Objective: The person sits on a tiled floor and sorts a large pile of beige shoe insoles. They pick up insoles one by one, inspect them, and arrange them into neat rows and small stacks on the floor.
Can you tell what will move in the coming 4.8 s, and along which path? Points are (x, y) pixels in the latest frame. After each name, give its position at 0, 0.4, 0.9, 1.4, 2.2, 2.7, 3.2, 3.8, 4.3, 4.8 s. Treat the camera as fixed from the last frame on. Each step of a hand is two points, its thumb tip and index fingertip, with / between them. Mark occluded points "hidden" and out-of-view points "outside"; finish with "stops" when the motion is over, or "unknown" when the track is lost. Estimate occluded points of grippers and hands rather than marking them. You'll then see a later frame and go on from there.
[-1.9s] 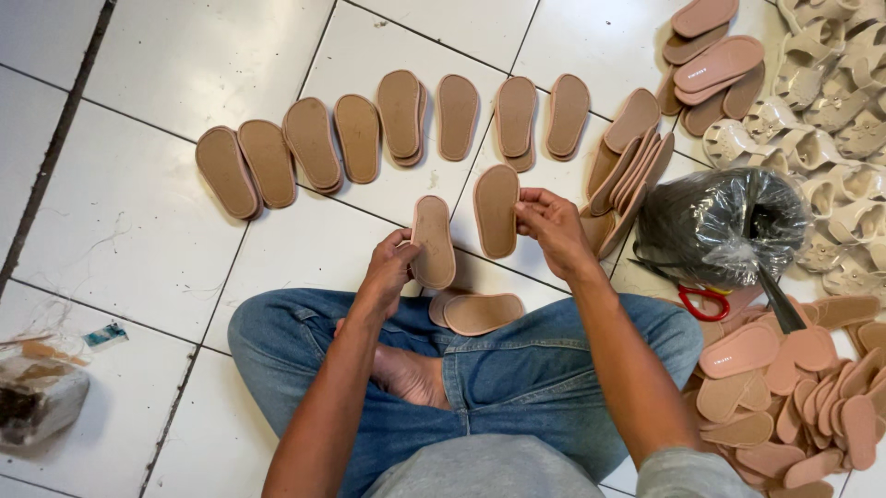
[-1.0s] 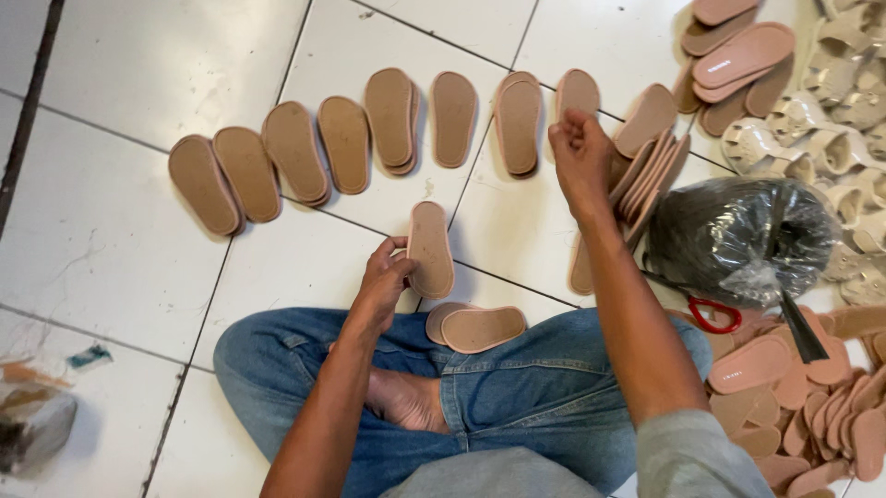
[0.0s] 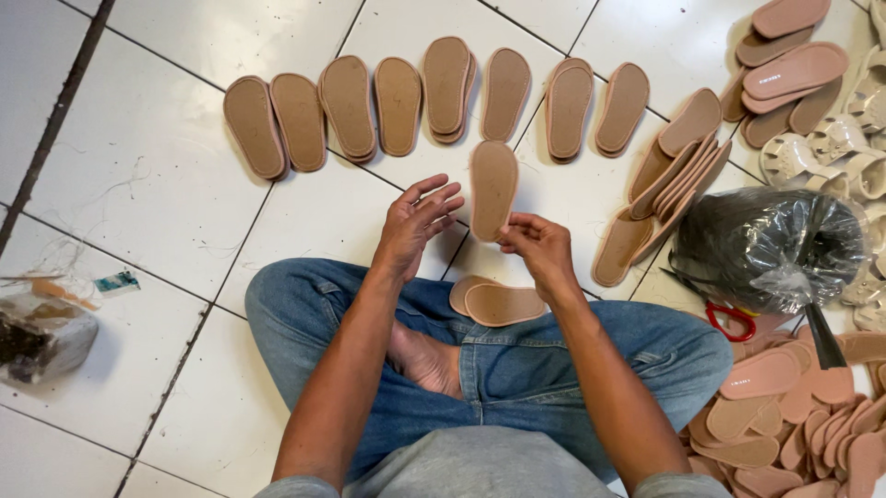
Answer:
beige insole: (493, 191) (496, 152) (439, 81) (444, 84) (444, 84) (444, 84) (444, 84) hidden hidden hidden
beige insole: (505, 304) (505, 304) (505, 304) (492, 302) (469, 212) (466, 199) (516, 154) (452, 86) stops
beige insole: (462, 293) (462, 293) (462, 293) (467, 294) (443, 181) (438, 167) (431, 179) (426, 176) (443, 175) (482, 181)
left hand: (442, 198)/(446, 177) (444, 204)/(448, 190) (441, 212)/(443, 203) (436, 215)/(436, 204) (424, 191)/(451, 193) (443, 190)/(450, 172) (424, 181)/(426, 166) (418, 187)/(422, 174) (429, 188)/(440, 171) (447, 199)/(455, 186)
right hand: (503, 231)/(502, 222) (507, 193)/(508, 184) (437, 144)/(447, 132) (495, 303)/(501, 284) (494, 252)/(491, 243) (485, 233)/(485, 221) (524, 188)/(526, 176) (481, 166)/(481, 159) (468, 214)/(465, 209) (494, 223)/(496, 214)

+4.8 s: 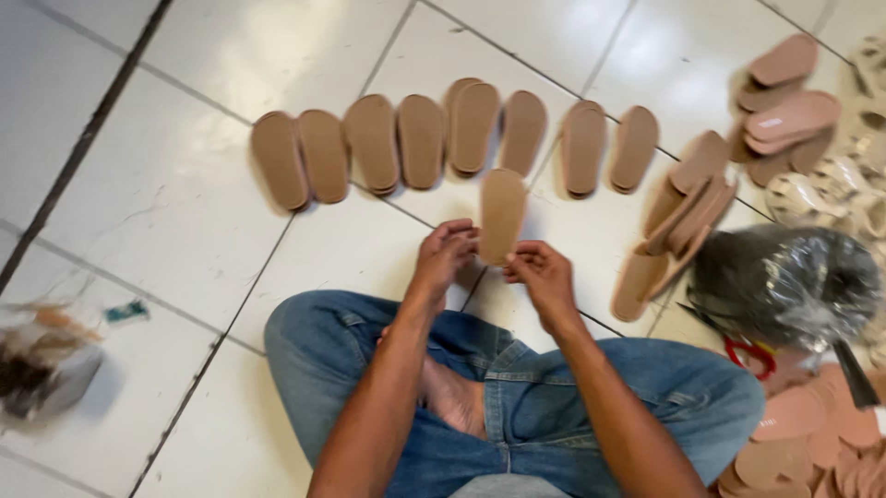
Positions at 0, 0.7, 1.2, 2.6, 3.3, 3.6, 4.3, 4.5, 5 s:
beige insole: (501, 216) (420, 137) stops
bunch of beige insoles: (689, 217) (689, 217) (699, 221) (585, 256) (556, 236) (556, 222) (467, 246) (431, 235) (289, 255)
beige insole: hidden hidden hidden hidden hidden hidden (480, 251) (448, 238) (431, 168)
left hand: (462, 233)/(470, 221) (437, 229)/(438, 222) (421, 228)/(427, 223) (540, 231)/(539, 191) (460, 230)/(466, 207) (460, 228)/(461, 216) (466, 253)/(475, 226) (427, 238)/(437, 215) (278, 257)/(309, 223)
right hand: (508, 257)/(509, 249) (508, 246)/(512, 240) (675, 254)/(688, 243) (558, 263)/(618, 227) (533, 260)/(565, 229) (539, 250)/(570, 222) (491, 282)/(494, 271) (465, 264)/(462, 258) (451, 192)/(449, 184)

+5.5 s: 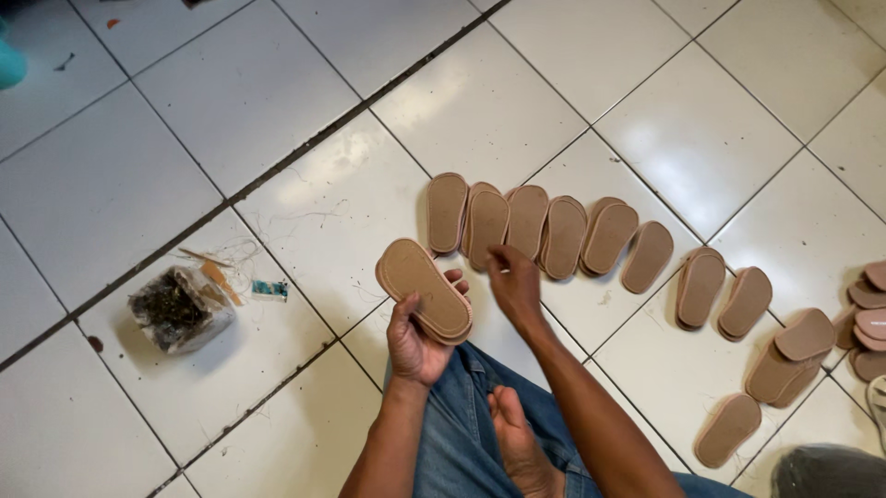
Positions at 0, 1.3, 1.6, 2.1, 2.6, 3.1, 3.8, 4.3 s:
bunch of beige insoles: (424, 290) (396, 238) (426, 284) (430, 285) (427, 285) (426, 285) (426, 286) (435, 283)
beige insole: (486, 228) (485, 237) (485, 233) (483, 229) (471, 213) stops
small stack of beige insoles: (446, 212) (421, 202) (419, 211) stops
left hand: (414, 295)/(435, 266) (398, 234)/(402, 228) (416, 282)/(428, 257) (429, 289)/(441, 259) (426, 289)/(433, 260) (425, 290)/(430, 259) (427, 292)/(430, 261) (434, 288)/(440, 258)
right hand: (490, 253)/(497, 240) (437, 242)/(445, 225) (472, 282)/(489, 263) (468, 273)/(485, 250) (453, 248)/(475, 219) (503, 256)/(531, 230) (534, 279)/(575, 267) (541, 276)/(573, 252)

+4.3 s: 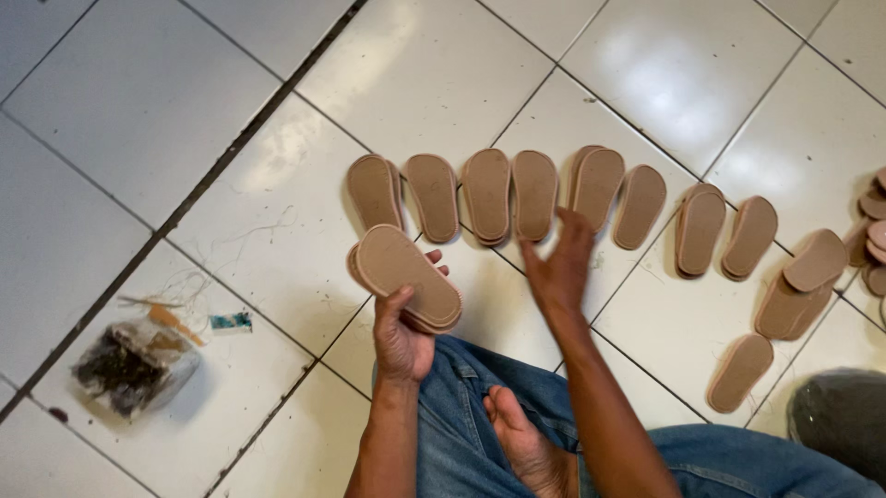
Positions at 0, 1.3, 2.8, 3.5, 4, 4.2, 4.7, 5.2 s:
bunch of beige insoles: (406, 278) (452, 313) (370, 316) (383, 309) (401, 297) (389, 307) (393, 305) (402, 307)
beige insole: hidden (478, 295) (382, 193) stops
beige insole: hidden hidden (360, 322) (459, 214) (417, 209) (417, 209) (417, 209) hidden
beige insole: hidden hidden hidden (400, 296) (423, 276) (428, 270) (441, 170) (441, 168)
left hand: (404, 287)/(408, 247) (458, 306)/(461, 277) (348, 314)/(393, 266) (371, 297)/(399, 260) (384, 291)/(411, 262) (385, 288)/(407, 259) (367, 290)/(403, 250) (374, 290)/(410, 253)
right hand: (524, 242)/(555, 210) (504, 324)/(505, 301) (436, 224)/(438, 218) (487, 231)/(483, 220) (469, 281)/(461, 275) (469, 285)/(463, 277) (486, 232)/(486, 224) (443, 192)/(466, 139)

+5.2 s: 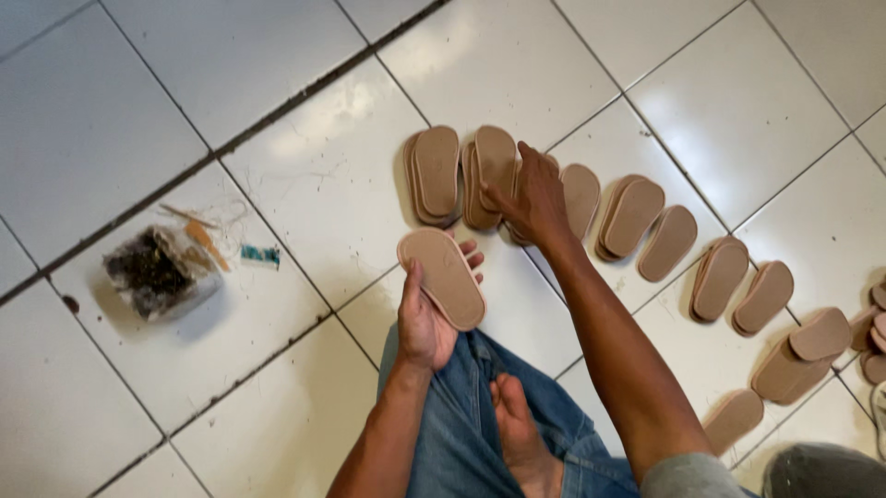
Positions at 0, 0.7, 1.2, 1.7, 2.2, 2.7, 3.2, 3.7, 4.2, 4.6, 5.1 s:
bunch of beige insoles: (442, 278) (446, 274) (506, 172) (485, 178) (484, 185) stops
beige insole: (494, 166) (479, 180) (479, 180) hidden hidden hidden hidden hidden hidden hidden hidden
beige insole: (732, 419) (732, 419) (732, 419) (732, 419) (732, 419) (700, 415) (713, 404) (666, 411) (672, 392) (734, 373) (670, 381)
bunch of beige insoles: (802, 357) (802, 357) (802, 357) (802, 357) (802, 357) (802, 357) (802, 357) (756, 341) (811, 360) (720, 399) (674, 362)
left hand: (412, 259)/(450, 235) (407, 262)/(457, 238) (407, 257)/(449, 227) (406, 259)/(452, 229) (390, 264)/(438, 240) (390, 256)/(425, 237) (595, 338)/(593, 325) (637, 381)/(633, 378) (643, 364)/(641, 362) (681, 388)/(679, 370) (660, 381)/(649, 355)
right hand: (488, 190)/(523, 146) (519, 203)/(520, 207) (519, 202)/(517, 201) (501, 201)/(502, 201) (558, 341)/(563, 336) (684, 405)/(706, 427) (685, 401)/(690, 406) (746, 323)/(780, 356) (765, 368)/(793, 371) (689, 410)/(754, 378) (654, 396)/(665, 370)

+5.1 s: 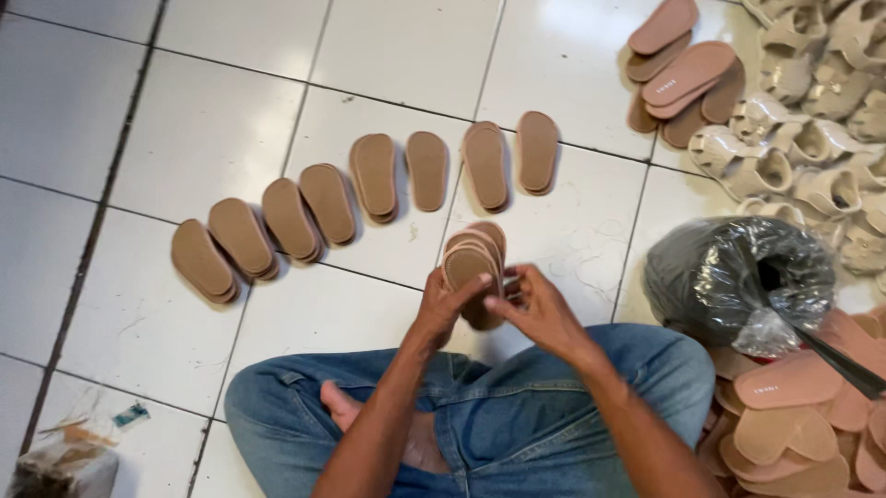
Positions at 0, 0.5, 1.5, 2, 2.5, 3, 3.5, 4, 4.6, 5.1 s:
beige insole: (472, 281) (468, 272) (540, 147) stops
bunch of beige insoles: (475, 260) (426, 272) (442, 269) (435, 266) (437, 265) (426, 265) (410, 260) (399, 261) (395, 288) (356, 292)
beige insole: hidden (429, 272) (457, 266) (488, 160) (481, 157) stops
beige insole: hidden hidden hidden (442, 264) (449, 261) (455, 256) (474, 213) (462, 235) (467, 281) (478, 208)
left hand: (486, 280)/(487, 259) (447, 280)/(447, 257) (439, 275)/(451, 257) (444, 268)/(450, 247) (432, 269)/(444, 252) (440, 263)/(444, 247) (440, 266)/(437, 243) (442, 279)/(422, 246) (439, 316)/(437, 290) (343, 286)/(381, 270)
right hand: (490, 296)/(500, 264) (486, 286)/(486, 289) (493, 274)/(498, 274) (506, 192)/(511, 188) (484, 252)/(490, 260) (483, 278)/(484, 273) (491, 251)/(492, 245) (484, 270)/(482, 266) (502, 266)/(484, 285) (494, 229)/(493, 221)

